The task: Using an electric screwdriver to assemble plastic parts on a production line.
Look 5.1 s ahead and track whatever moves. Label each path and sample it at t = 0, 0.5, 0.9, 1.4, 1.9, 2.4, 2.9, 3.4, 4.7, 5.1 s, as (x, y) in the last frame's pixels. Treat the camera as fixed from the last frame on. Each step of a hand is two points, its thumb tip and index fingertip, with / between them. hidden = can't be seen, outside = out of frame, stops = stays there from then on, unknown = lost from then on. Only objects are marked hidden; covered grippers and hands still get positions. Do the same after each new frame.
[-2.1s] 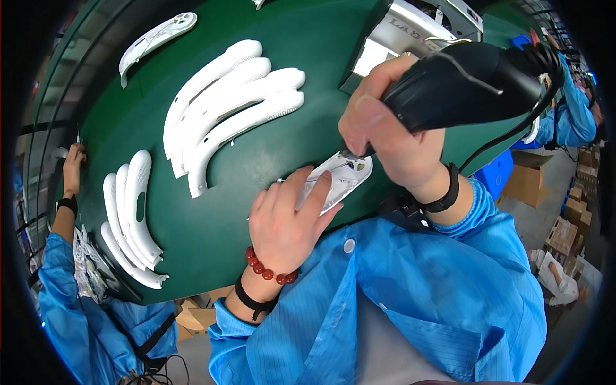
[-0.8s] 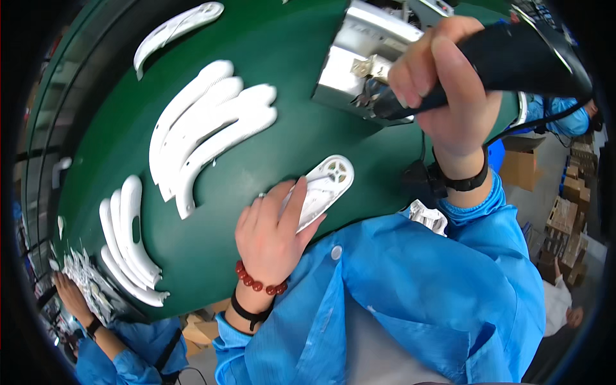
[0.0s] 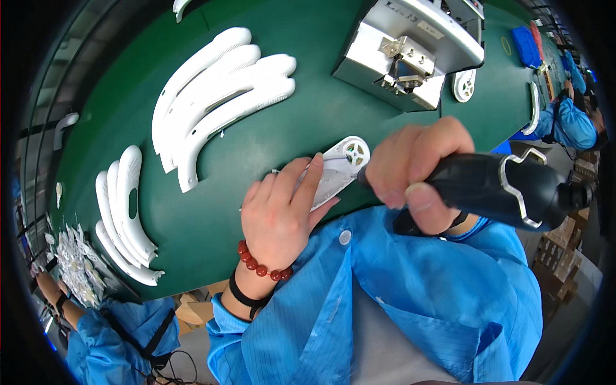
black electric screwdriver: (476, 185) (541, 88) (530, 74) (478, 148) (446, 142) (452, 136) (453, 148) (527, 122) (588, 212) (563, 307)
white handset shell with speaker: (327, 175) (327, 173) (326, 174) (321, 175) (316, 182) (318, 183) (317, 185) (239, 37) outside outside
curved white plastic shell: (63, 125) (63, 125) (63, 125) (63, 125) (63, 125) (63, 125) (63, 125) (63, 125) (63, 125) outside
left hand: (321, 201)/(317, 161) (321, 200)/(313, 161) (320, 201)/(311, 163) (324, 196)/(303, 145) (322, 195)/(303, 149) (321, 195)/(304, 151) (322, 195)/(305, 153) (236, 97)/(224, 24) (134, 19)/(135, 17) (144, 31)/(146, 9)
right hand: (404, 195)/(417, 163) (540, 73)/(528, 60) (505, 51)/(494, 34) (453, 144)/(437, 116) (360, 160)/(371, 124) (340, 159)/(355, 122) (322, 168)/(343, 147) (517, 142)/(496, 110) unknown

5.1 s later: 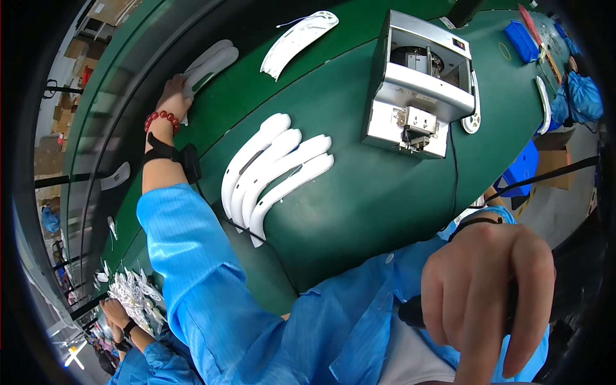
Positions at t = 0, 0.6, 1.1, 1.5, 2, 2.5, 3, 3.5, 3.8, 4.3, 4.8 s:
black electric screwdriver: (501, 308) (473, 330) (470, 333) (518, 281) (366, 239) (534, 294) (548, 151) (513, 122) (496, 151) (471, 196) (457, 185)
curved white plastic shell: (200, 64) (326, 203) (306, 188) stops
curved white plastic shell: (210, 71) (337, 223) (316, 203) stops
white handset shell with speaker: (116, 177) (116, 177) (134, 149) (138, 154) (155, 172) (349, 260) (358, 236) (357, 235) (359, 239) (358, 227) (359, 227)
left hand: (187, 100)/(183, 79) (302, 246)/(300, 213) (130, 148)/(124, 143) (147, 136)/(143, 124) (173, 173)/(133, 141) (352, 258)/(346, 226) (362, 243)/(349, 211) (369, 244)/(353, 212) (360, 250)/(353, 218) (357, 224)/(344, 211) (358, 224)/(344, 214)
right hand: (543, 348)/(531, 362) (574, 253)/(581, 267) (541, 230)/(551, 245) (494, 212)/(503, 227) (374, 256)/(352, 231) unknown

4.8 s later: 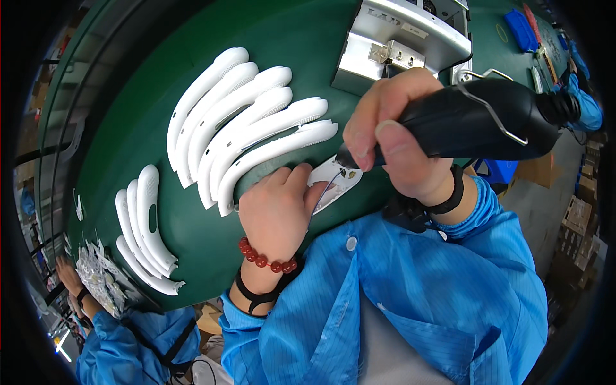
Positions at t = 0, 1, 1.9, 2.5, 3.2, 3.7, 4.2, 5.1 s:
black electric screwdriver: (462, 122) (526, 58) (484, 157) (471, 182) (490, 196) (480, 183) (469, 207) (519, 168)
left hand: (323, 185)/(307, 173) (318, 196)/(331, 172) (339, 202)/(330, 163) (341, 205)/(329, 166) (351, 199)/(351, 190) (345, 204)/(339, 164) stops
right hand: (387, 139)/(388, 112) (501, 42)/(483, 24) (451, 179)/(437, 145) (408, 209)/(410, 170) (473, 235)/(463, 183) (440, 203)/(433, 164) (398, 227)/(408, 197) (469, 162)/(493, 124)

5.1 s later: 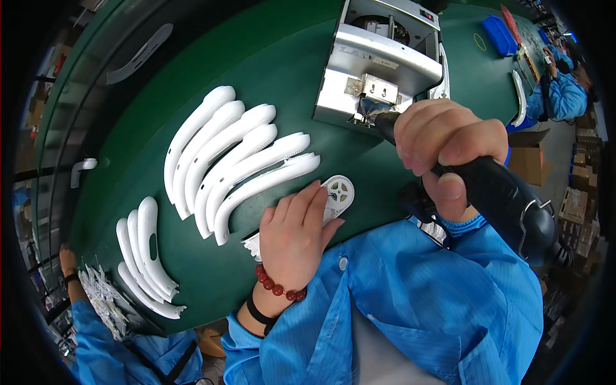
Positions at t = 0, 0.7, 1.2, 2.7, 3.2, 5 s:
black electric screwdriver: (481, 188) (486, 79) (472, 143) (390, 208) (415, 196) (404, 140)
white handset shell with speaker: (316, 208) (315, 207) (315, 206) (297, 217) (304, 227) outside
left hand: (330, 224)/(322, 191) (332, 223)/(322, 192) (331, 222)/(321, 190) (314, 229)/(290, 198) (322, 247)/(294, 202) (161, 93)/(145, 84)
right hand: (432, 188)/(453, 151) (450, 65)/(437, 60) (466, 136)/(446, 127) (340, 234)/(338, 191) (351, 240)/(353, 207) (362, 186)/(360, 173)

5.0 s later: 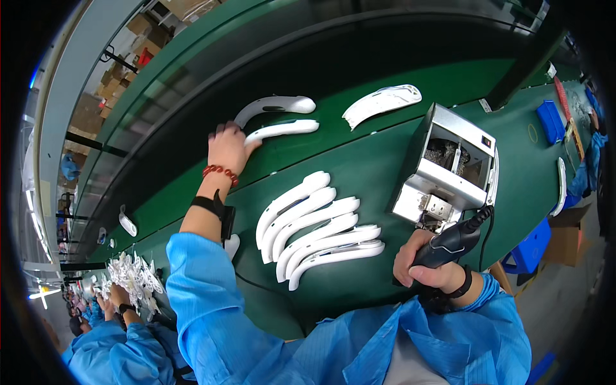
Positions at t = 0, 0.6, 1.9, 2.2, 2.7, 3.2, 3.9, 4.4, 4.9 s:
black electric screwdriver: (446, 247) (517, 251) (510, 222) (510, 209) (511, 227) (509, 228) (457, 282) (449, 277) (476, 291)
white handset shell with speaker: (275, 130) (271, 115) (348, 278) (348, 277) (358, 279) (367, 290) (373, 291) stops
curved white plastic shell: (269, 104) (258, 103) (330, 267) stops
left hand: (257, 147)/(242, 133) (238, 163)/(226, 160) (312, 297)/(304, 291) (313, 297)/(304, 289) (342, 296)/(342, 283) (359, 306)/(353, 300) (376, 302)/(370, 286) (377, 301)/(370, 287) (376, 303)/(369, 291)
right hand: (409, 276)/(410, 266) (508, 263)/(502, 242) (498, 210)/(495, 205) (490, 197)/(483, 202) (491, 216)/(485, 206) (483, 217)/(478, 206) (420, 285)/(425, 269) (402, 281)/(413, 264) (453, 303)/(457, 283)

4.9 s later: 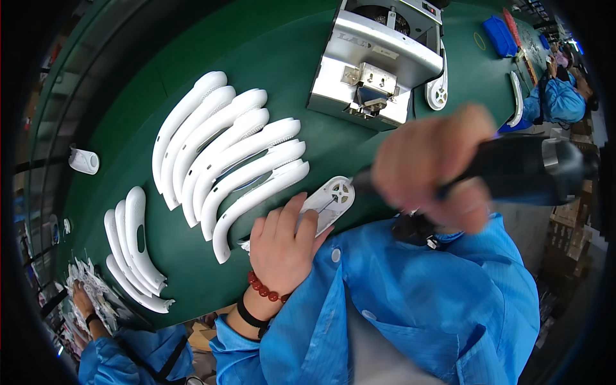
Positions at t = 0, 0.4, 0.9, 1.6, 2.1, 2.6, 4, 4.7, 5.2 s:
black electric screwdriver: (486, 171) (487, 87) (470, 118) (451, 224) (451, 244) (452, 237) (521, 146) (455, 78) (396, 205)
white handset shell with speaker: (318, 208) (317, 207) (316, 210) (314, 209) (318, 209) (318, 209) (323, 208) (302, 218) (299, 224)
left hand: (323, 230)/(310, 215) (322, 228)/(308, 215) (322, 234)/(311, 218) (331, 241)/(315, 218) (333, 228)/(332, 220) (334, 232)/(330, 203) (330, 233)/(315, 194) (319, 233)/(286, 188) (319, 234)/(296, 203)
right hand: (453, 198)/(447, 163) (482, 67)/(463, 52) (460, 105)/(437, 94) (427, 260)/(423, 220) (457, 298)/(450, 247) (447, 286)/(441, 236) (511, 143)/(495, 113) (433, 69)/(421, 61) (350, 237)/(347, 186)

